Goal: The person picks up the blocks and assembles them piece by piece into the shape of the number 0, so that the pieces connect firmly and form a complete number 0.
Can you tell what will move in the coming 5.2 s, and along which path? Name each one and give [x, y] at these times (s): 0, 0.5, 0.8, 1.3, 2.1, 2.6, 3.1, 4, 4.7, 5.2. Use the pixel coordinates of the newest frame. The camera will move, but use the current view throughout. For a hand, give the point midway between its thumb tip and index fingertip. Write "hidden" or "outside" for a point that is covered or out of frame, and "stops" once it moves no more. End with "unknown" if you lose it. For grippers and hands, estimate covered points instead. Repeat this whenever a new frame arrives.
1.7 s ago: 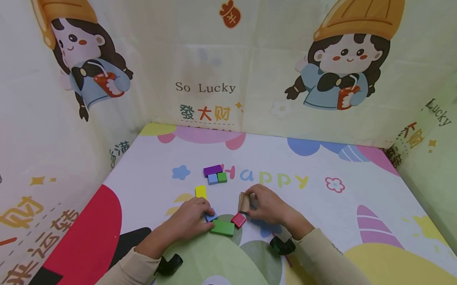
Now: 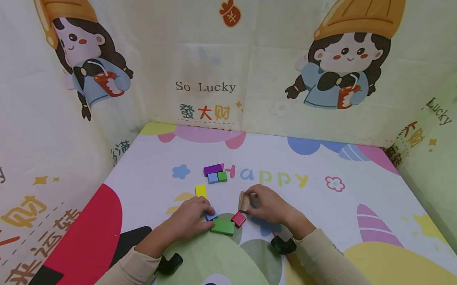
right hand: [246, 204] [246, 204] [246, 204] [246, 204] [246, 203] [242, 192] [232, 182] [224, 179] stops

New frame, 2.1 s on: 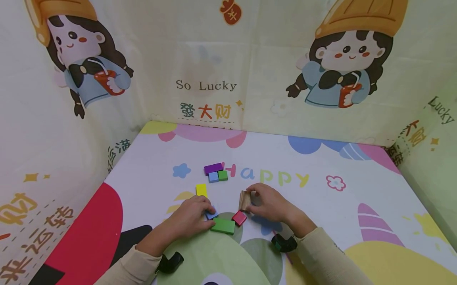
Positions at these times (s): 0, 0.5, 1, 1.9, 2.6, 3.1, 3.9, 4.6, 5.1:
right hand: [247, 202] [242, 191] [233, 181] [225, 178] stops

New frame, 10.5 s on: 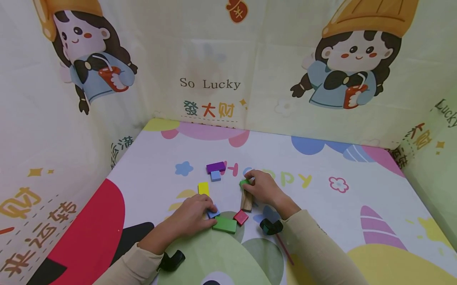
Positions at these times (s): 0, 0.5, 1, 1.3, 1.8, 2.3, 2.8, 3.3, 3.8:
right hand: [243, 183] [243, 184] [243, 184] [243, 184] [243, 184] [243, 183] [247, 181] [248, 187] [246, 196]

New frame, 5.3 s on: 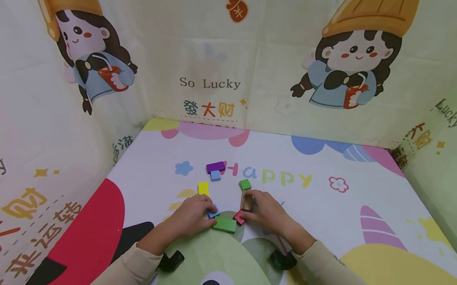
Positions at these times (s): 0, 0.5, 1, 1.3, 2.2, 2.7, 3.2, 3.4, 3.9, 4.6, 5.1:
yellow rectangular block: [204, 189] [204, 189] [204, 189] [204, 192] [204, 192] [208, 191] [211, 191] stops
left hand: [215, 221] [214, 216] [200, 198] [200, 196] [201, 194] [204, 194] [207, 194] [207, 194] [209, 196] stops

